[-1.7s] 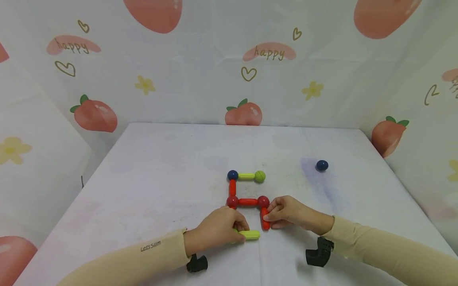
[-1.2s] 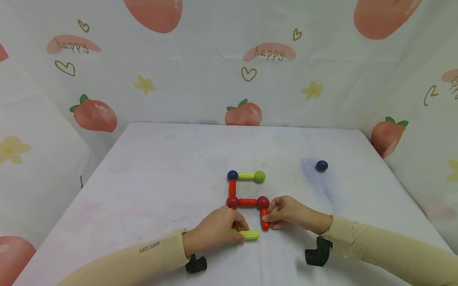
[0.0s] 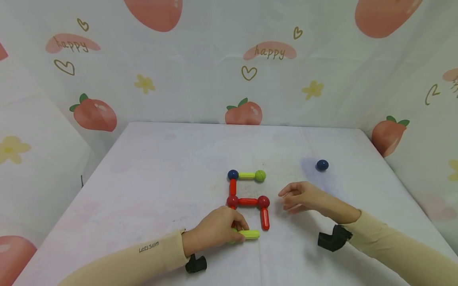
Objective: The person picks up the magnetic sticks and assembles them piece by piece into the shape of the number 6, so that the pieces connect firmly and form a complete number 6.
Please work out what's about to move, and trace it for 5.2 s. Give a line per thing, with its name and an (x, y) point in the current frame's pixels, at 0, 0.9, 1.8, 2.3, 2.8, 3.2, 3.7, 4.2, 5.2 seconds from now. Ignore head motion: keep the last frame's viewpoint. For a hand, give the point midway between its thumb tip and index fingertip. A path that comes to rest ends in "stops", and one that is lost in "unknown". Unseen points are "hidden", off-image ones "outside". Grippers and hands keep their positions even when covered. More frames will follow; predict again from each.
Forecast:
dark blue magnetic ball: (322, 165) (322, 165) (320, 164) (309, 162) (293, 171) (281, 186) (273, 207) (270, 222) (266, 235)
right hand: (279, 201) (316, 157) (316, 162) (304, 162) (289, 172) (276, 188) (268, 210) (266, 226) (263, 238)

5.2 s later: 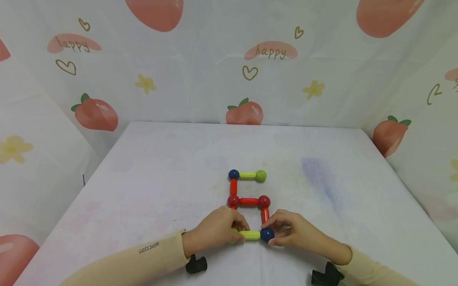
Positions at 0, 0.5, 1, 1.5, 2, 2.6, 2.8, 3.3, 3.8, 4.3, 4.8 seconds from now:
right hand: (264, 238) (264, 238) (270, 219) (265, 220) stops

